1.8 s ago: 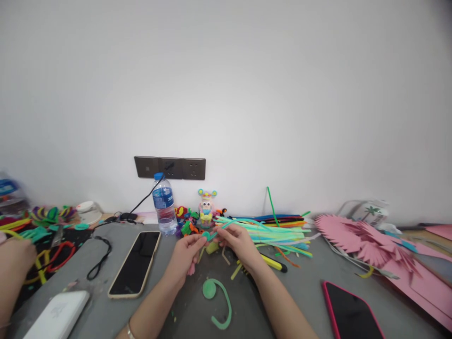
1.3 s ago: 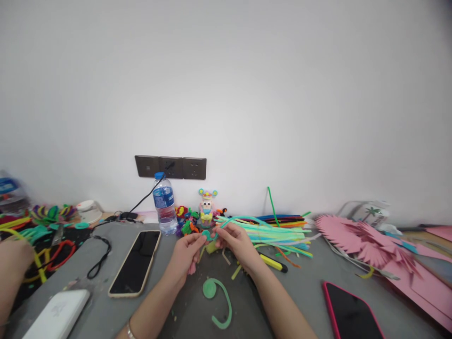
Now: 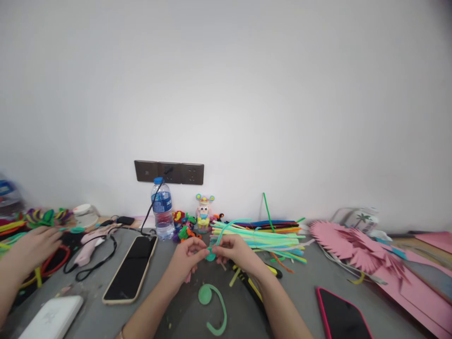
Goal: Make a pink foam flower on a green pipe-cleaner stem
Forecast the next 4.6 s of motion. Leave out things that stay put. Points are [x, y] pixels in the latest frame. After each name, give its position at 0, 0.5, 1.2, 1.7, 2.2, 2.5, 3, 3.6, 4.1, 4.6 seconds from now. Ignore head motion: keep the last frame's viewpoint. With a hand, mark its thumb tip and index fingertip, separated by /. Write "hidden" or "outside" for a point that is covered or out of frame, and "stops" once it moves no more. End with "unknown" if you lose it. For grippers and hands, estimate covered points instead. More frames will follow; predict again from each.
teal-green pipe cleaner with coiled end: [211, 254] [210, 241] [213, 238] [214, 234] [213, 236] [206, 249] [211, 241] [208, 248] [201, 239] [207, 243]
small pink flower bud: [189, 278] [191, 266] [189, 248] [200, 243] [192, 249] [193, 259] [200, 250] [194, 250] [190, 237] [189, 245]
left hand: [211, 250]/[205, 250] [202, 240]/[198, 232] [192, 231]/[189, 226] [203, 241]/[197, 227] [207, 246]/[200, 248] [209, 252]/[197, 259] [206, 252]/[207, 254] [211, 246]/[207, 253] [202, 235]/[197, 243] [206, 241]/[202, 249]
right hand: [210, 250]/[216, 256] [211, 237]/[218, 247] [216, 232]/[223, 245] [217, 229]/[222, 242] [216, 230]/[221, 242] [209, 240]/[216, 252] [213, 232]/[214, 241] [207, 237]/[211, 244] [213, 232]/[214, 235] [210, 235]/[211, 237]

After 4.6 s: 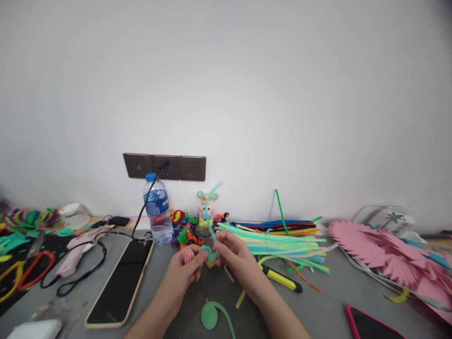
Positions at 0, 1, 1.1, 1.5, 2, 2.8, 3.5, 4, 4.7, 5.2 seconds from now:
teal-green pipe cleaner with coiled end: [210, 253] [205, 258] [205, 259] [206, 261] [204, 259] [206, 268] [208, 248] [211, 251] [222, 236] [206, 245]
small pink flower bud: [188, 255] hidden hidden hidden hidden hidden hidden hidden [211, 282] [214, 275]
left hand: [209, 251]/[205, 259] [206, 265]/[208, 265] [206, 266]/[208, 265] [208, 265]/[211, 261] [202, 255]/[208, 264] [204, 259]/[207, 259] [206, 245]/[205, 247] [212, 249]/[209, 252] [228, 282]/[226, 269] [207, 246]/[205, 254]
right hand: [214, 244]/[214, 244] [207, 257]/[210, 265] [206, 258]/[210, 266] [206, 261]/[208, 265] [204, 261]/[204, 261] [209, 259]/[211, 262] [212, 254]/[215, 253] [214, 249]/[218, 251] [227, 233]/[228, 239] [219, 239]/[218, 247]

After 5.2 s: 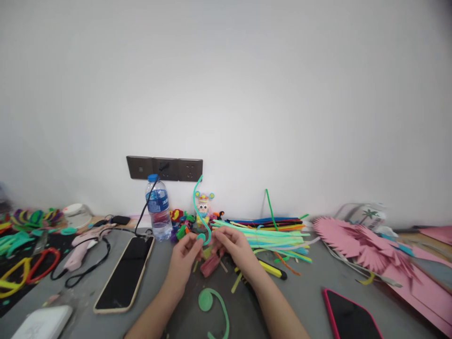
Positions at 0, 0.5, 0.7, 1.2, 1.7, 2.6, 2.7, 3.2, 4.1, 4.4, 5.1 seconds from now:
teal-green pipe cleaner with coiled end: [203, 239] [202, 239] [205, 241] [210, 246] [213, 252] [207, 246] [208, 247] [209, 252] [210, 251] [209, 248] [205, 244]
left hand: [204, 239]/[202, 248] [204, 239]/[200, 247] [206, 242]/[202, 250] [211, 247]/[208, 252] [218, 256]/[215, 267] [211, 250]/[208, 258] [212, 252]/[210, 260] [209, 257]/[209, 256] [212, 254]/[212, 258] [212, 252]/[209, 254] [208, 247]/[205, 249]
right hand: [215, 233]/[214, 241] [215, 233]/[219, 240] [213, 235]/[217, 237] [212, 236]/[218, 242] [210, 239]/[214, 244] [209, 244]/[211, 243] [207, 246]/[213, 247] [207, 254]/[213, 256] [209, 247]/[213, 249] [207, 249]/[214, 252] [207, 246]/[214, 247]

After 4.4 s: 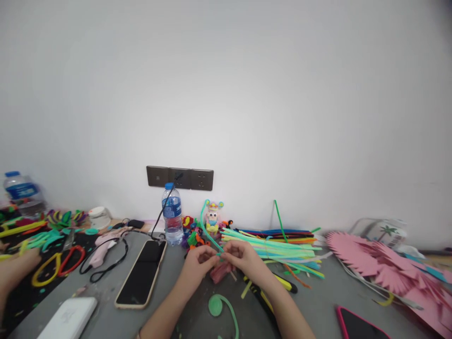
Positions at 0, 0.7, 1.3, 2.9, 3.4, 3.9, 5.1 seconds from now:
teal-green pipe cleaner with coiled end: [220, 253] [216, 249] [216, 251] hidden hidden hidden [200, 233]
pink hot glue gun: [103, 247] [103, 247] [103, 247] hidden [116, 224] [222, 231] [229, 249]
right hand: [218, 254]/[224, 258] [218, 251]/[225, 253] [233, 235]/[236, 247] unknown

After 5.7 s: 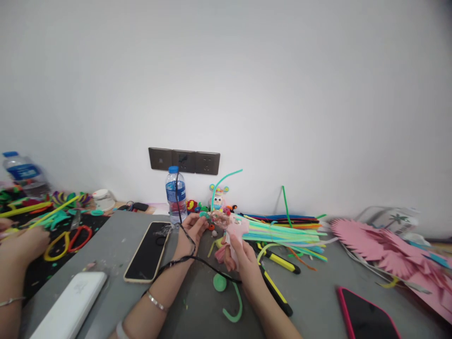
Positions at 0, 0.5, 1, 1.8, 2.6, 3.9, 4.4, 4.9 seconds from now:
teal-green pipe cleaner with coiled end: [206, 216] [204, 215] [210, 218] [206, 216] [226, 234] [234, 247] [236, 250] [237, 252]
pink hot glue gun: [234, 232] [234, 232] [138, 232] [132, 232] stops
left hand: [207, 218]/[202, 218] [204, 216]/[201, 218] [207, 219]/[205, 219] [204, 219]/[205, 232] [226, 234]/[223, 240] [235, 248]/[231, 254] [236, 252]/[231, 257] [239, 253]/[230, 260]
right hand: [233, 235]/[222, 246] [230, 238]/[223, 252] [135, 254]/[153, 216] [177, 235]/[178, 247] [240, 220]/[237, 222] [241, 225]/[237, 227] [237, 227]/[235, 230] [233, 229]/[232, 232]

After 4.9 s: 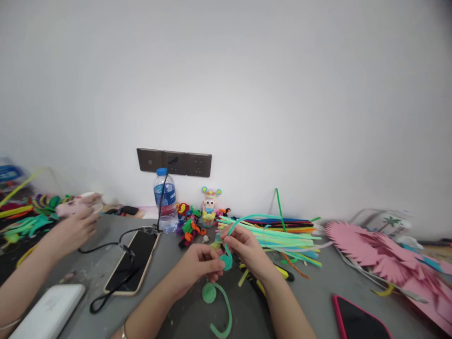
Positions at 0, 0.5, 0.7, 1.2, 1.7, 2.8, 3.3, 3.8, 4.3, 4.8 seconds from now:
teal-green pipe cleaner with coiled end: [226, 262] [226, 265] [225, 261] [223, 256] [224, 259] [226, 263] [228, 267] [227, 270] stops
left hand: [228, 263]/[220, 270] [229, 265]/[216, 272] [228, 262]/[213, 270] [225, 255]/[211, 263] [226, 259]/[212, 266] [227, 265]/[216, 271] [229, 269]/[218, 275] [227, 272]/[218, 278] [225, 271]/[220, 274] [225, 274]/[221, 272]
right hand: [223, 237]/[222, 239] [220, 240]/[219, 241] [222, 235]/[222, 241] [225, 232]/[225, 237] [223, 233]/[224, 237] [222, 236]/[220, 239] [221, 241]/[219, 243] [219, 246]/[215, 249] [217, 249]/[208, 254] [215, 253]/[207, 259]

